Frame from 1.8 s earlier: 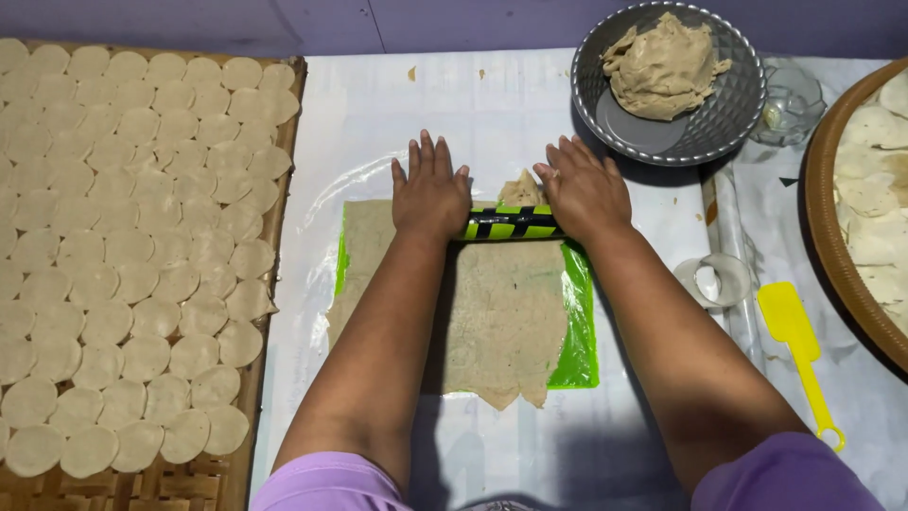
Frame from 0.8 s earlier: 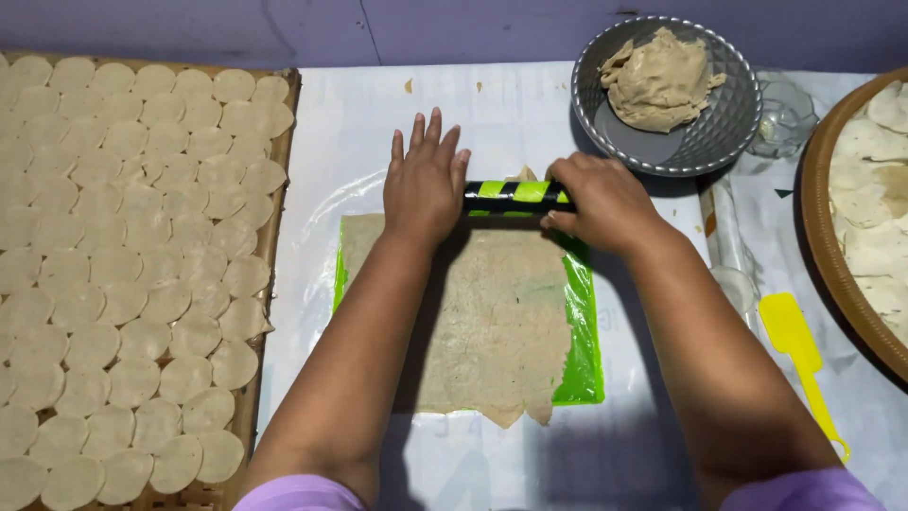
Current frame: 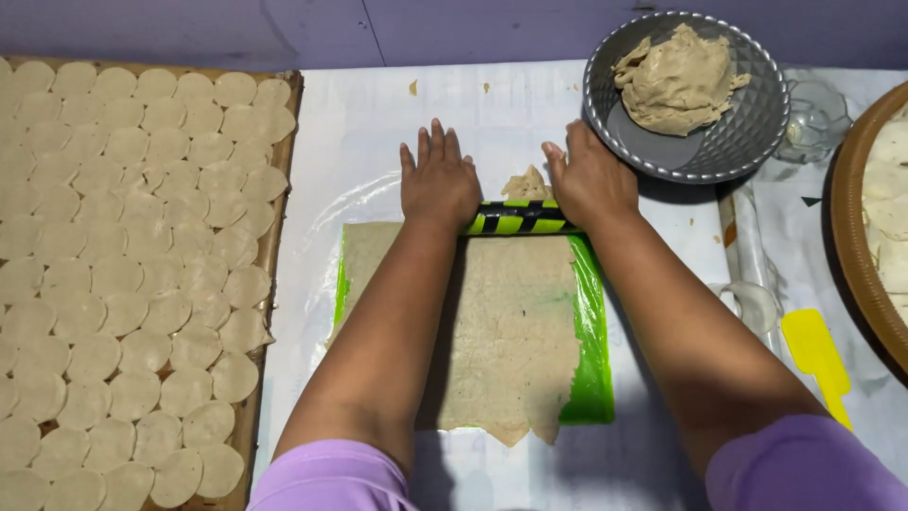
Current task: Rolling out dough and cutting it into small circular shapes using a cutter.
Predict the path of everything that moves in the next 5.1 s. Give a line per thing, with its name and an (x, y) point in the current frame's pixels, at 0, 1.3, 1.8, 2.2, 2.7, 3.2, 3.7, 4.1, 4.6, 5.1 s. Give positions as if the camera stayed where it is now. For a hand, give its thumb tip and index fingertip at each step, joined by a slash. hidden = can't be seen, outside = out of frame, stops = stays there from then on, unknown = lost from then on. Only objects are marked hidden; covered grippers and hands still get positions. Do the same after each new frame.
green and black striped rolling pin: (519, 219) (521, 239) (521, 318) (533, 333) (534, 403) (538, 425) (402, 281) (406, 288) (401, 302) (401, 302)
yellow plastic spatula: (824, 375) (824, 375) (824, 375) (824, 375) (824, 375) (817, 392) (697, 410) (540, 417) (621, 421) (601, 259)
left hand: (465, 159)/(447, 130) (477, 184)/(450, 144) (481, 322)/(461, 290) (493, 287)/(459, 246) (489, 409)/(468, 362) (469, 481)/(462, 442) (402, 360)/(371, 343) (412, 380)/(370, 350) (506, 442)/(505, 418) (530, 458)/(550, 431)
right hand: (548, 149)/(564, 127) (549, 191)/(566, 145) (576, 348)/(566, 300) (565, 293)/(575, 248) (569, 419)/(600, 359) (817, 419)/(873, 396) (707, 434)/(707, 415) (542, 423)/(546, 415) (630, 432)/(629, 422) (600, 268)/(599, 260)

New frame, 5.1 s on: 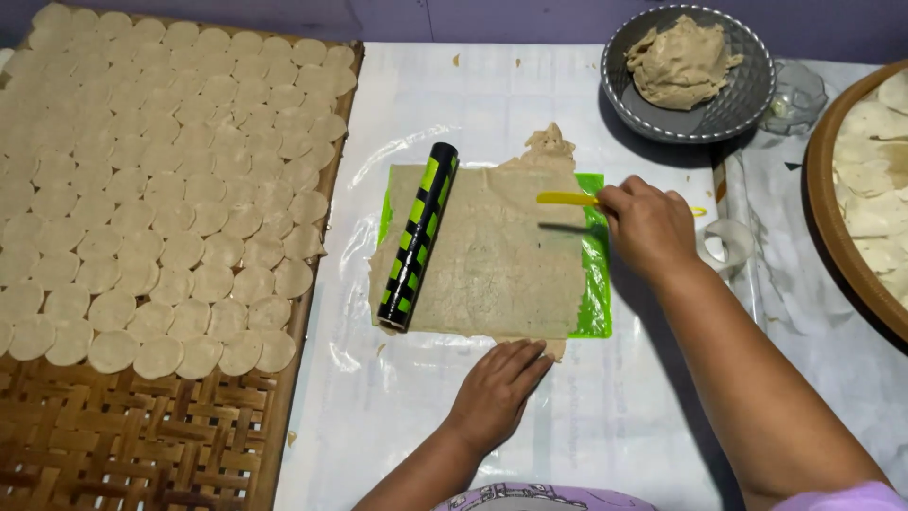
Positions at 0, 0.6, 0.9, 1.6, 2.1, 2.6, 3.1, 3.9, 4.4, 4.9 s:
green and black striped rolling pin: (418, 237) (418, 237) (418, 237) (418, 237) (418, 237) (418, 237) (418, 237) (418, 237) (417, 235) (568, 263)
yellow plastic spatula: (603, 203) (579, 166) (639, 163) (593, 106) (578, 292) (660, 363) (615, 362) (777, 363) (856, 418) (870, 425)
ragged scrap of beige dough: (548, 149) (548, 149) (548, 149) (569, 139) (593, 258) (601, 267) (601, 267) (601, 267) (601, 267) hidden
left hand: (526, 380)/(547, 356) (518, 386)/(538, 360) (522, 385)/(539, 361) (533, 386)/(539, 356) (532, 387)/(537, 359) (510, 365)/(510, 356) (520, 364)/(516, 360) (597, 284)/(607, 279) (441, 275)/(398, 244) (532, 287)/(536, 247)
right hand: (602, 210)/(601, 203) (577, 170)/(576, 169) (645, 171)/(638, 166) (589, 136)/(592, 111) (595, 293)/(586, 269) (640, 370)/(661, 356) (580, 362)/(588, 352) (743, 351)/(761, 343) (820, 411)/(878, 421) (626, 278)/(641, 248)

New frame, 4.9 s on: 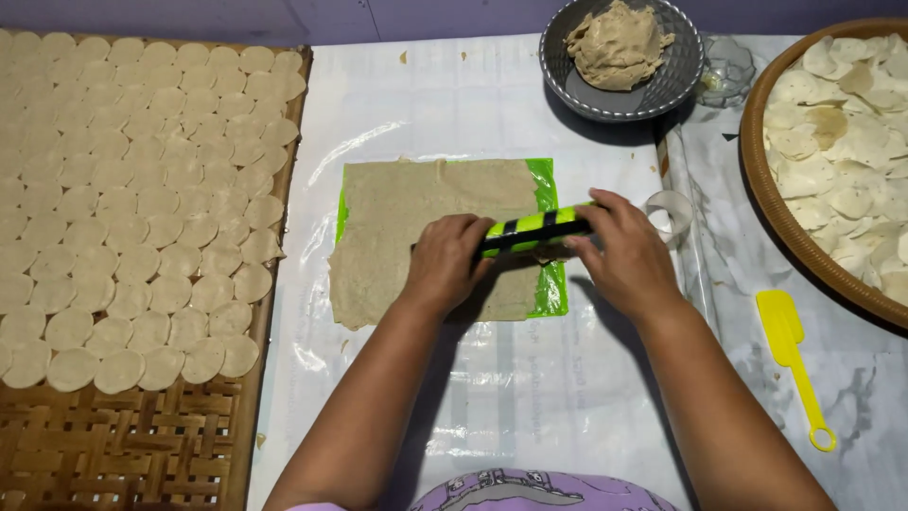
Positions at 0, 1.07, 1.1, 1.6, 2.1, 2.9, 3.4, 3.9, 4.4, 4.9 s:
green and black striped rolling pin: (519, 234) (521, 230) (521, 231) (527, 250) (523, 278) (525, 245) (520, 203) (528, 224) (513, 186) (516, 154)
left hand: (488, 259)/(487, 220) (490, 200)/(482, 161) (490, 203)/(483, 165) (487, 209)/(473, 160) (483, 273)/(469, 231) (487, 255)/(475, 217) (480, 155)/(461, 124) (486, 199)/(468, 158) (482, 166)/(470, 135) (482, 110)/(470, 85)
right hand: (570, 241)/(582, 212) (560, 196)/(580, 161) (560, 200)/(580, 164) (568, 202)/(575, 169) (558, 280)/(583, 230) (557, 263)/(588, 221) (559, 149)/(568, 129) (548, 235)/(584, 194) (551, 157)/(573, 138) (538, 146)/(565, 133)

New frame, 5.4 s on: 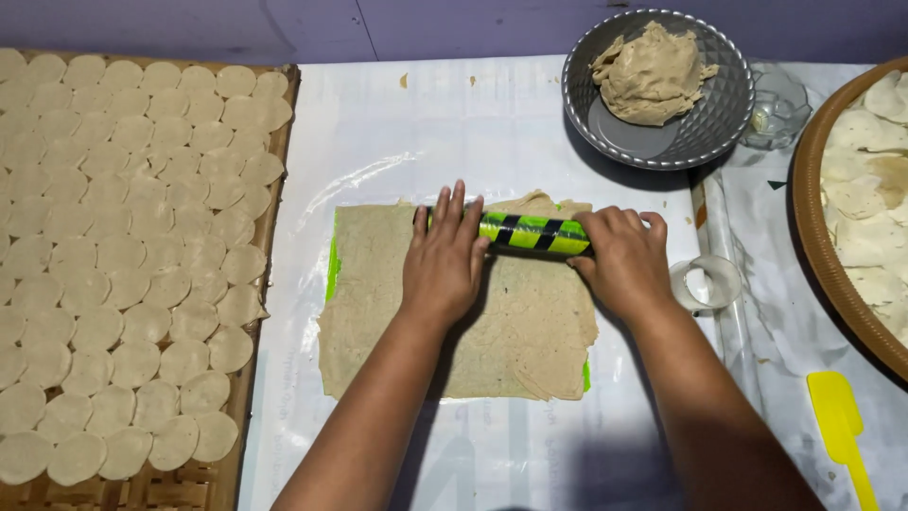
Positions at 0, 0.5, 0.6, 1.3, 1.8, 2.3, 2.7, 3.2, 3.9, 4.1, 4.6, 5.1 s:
green and black striped rolling pin: (522, 231) (529, 206) (533, 196) (524, 304) (521, 352) (538, 372) (533, 417) (526, 465) (544, 406) (539, 440) (683, 342) (668, 332)
translucent plastic ring cutter: (705, 284) (705, 284) (705, 284) (705, 284) (705, 284) (705, 284) (705, 284) (705, 284) (705, 284) (705, 284) (705, 284) (714, 265)
left hand: (483, 235)/(475, 196) (493, 178)/(477, 153) (495, 156)/(480, 136) (476, 224)/(454, 191) (472, 312)/(459, 271) (483, 292)/(461, 250) (474, 357)/(463, 311) (461, 446)/(475, 407) (495, 364)/(481, 319) (487, 422)/(475, 369) (345, 401)/(315, 368) (347, 397)/(328, 366)
right hand: (570, 267)/(577, 223) (569, 182)/(601, 159) (571, 163)/(596, 150) (568, 339)/(575, 295) (561, 311)/(572, 268) (578, 299)/(584, 257) (569, 355)/(578, 307) (587, 454)/(583, 403) (572, 377)/(583, 321) (588, 442)/(580, 387) (663, 376)/(710, 333) (701, 287)/(701, 271)

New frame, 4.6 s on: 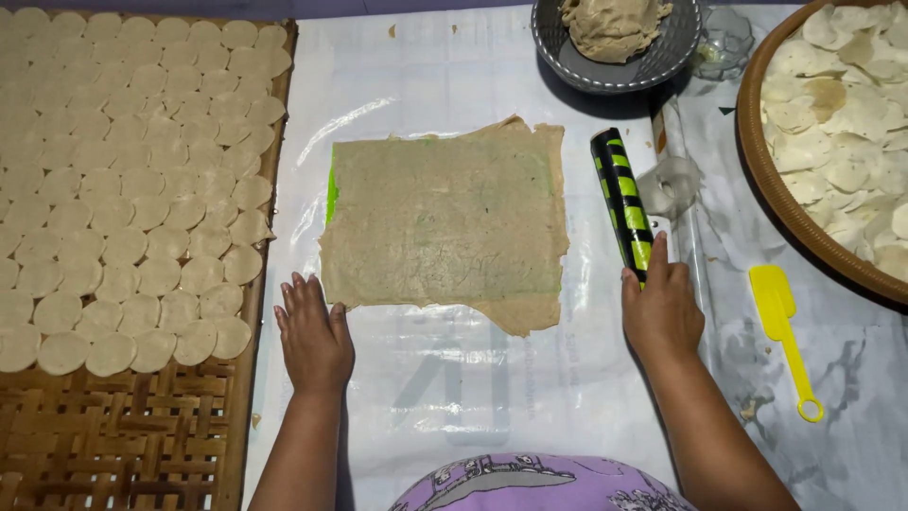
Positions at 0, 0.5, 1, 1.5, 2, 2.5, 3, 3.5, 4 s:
translucent plastic ring cutter: (671, 186) (666, 176) (604, 187) (640, 159) (347, 275) (334, 279) (336, 276) (354, 255) (382, 277)
left hand: (340, 303)/(313, 275) (342, 302)/(324, 277) (330, 311)/(314, 282) (317, 313)/(309, 281) (326, 309)/(332, 285) (329, 317)/(329, 286) stops
right hand: (624, 277)/(663, 235) (658, 202)/(658, 188) (603, 204)/(605, 203) (639, 172)/(634, 180) (366, 293)/(373, 284) (338, 302)/(339, 263) (321, 280)/(339, 256) (340, 243)/(359, 227) (367, 272)/(386, 254)

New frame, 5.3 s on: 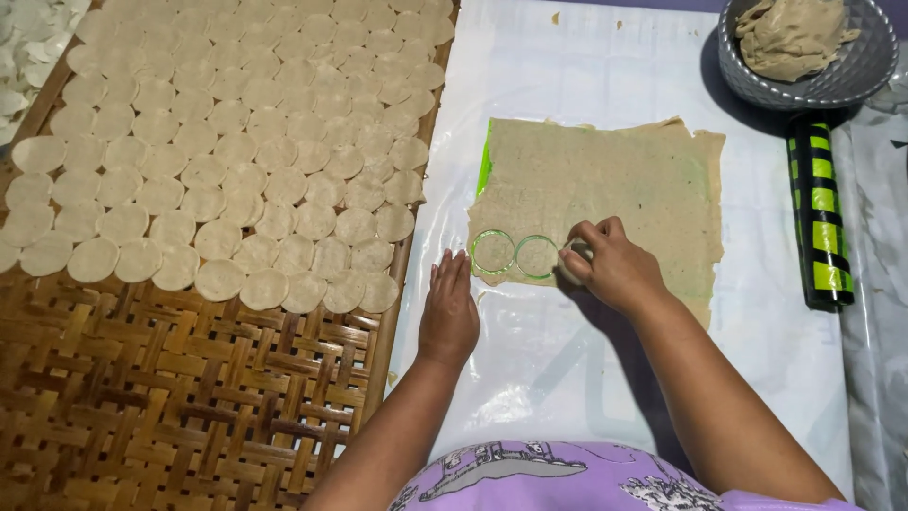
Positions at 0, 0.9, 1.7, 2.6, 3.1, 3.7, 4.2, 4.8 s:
translucent plastic ring cutter: (579, 261) (625, 264) (680, 251) (676, 272) (698, 236) (694, 234) (654, 237) (650, 234)
right hand: (562, 253)/(574, 246) (613, 250)/(626, 243) (675, 233)/(682, 222) (665, 252)/(670, 250) (693, 215)/(701, 212) (690, 210)/(704, 210) (644, 216)/(655, 214) (641, 211)/(656, 208)

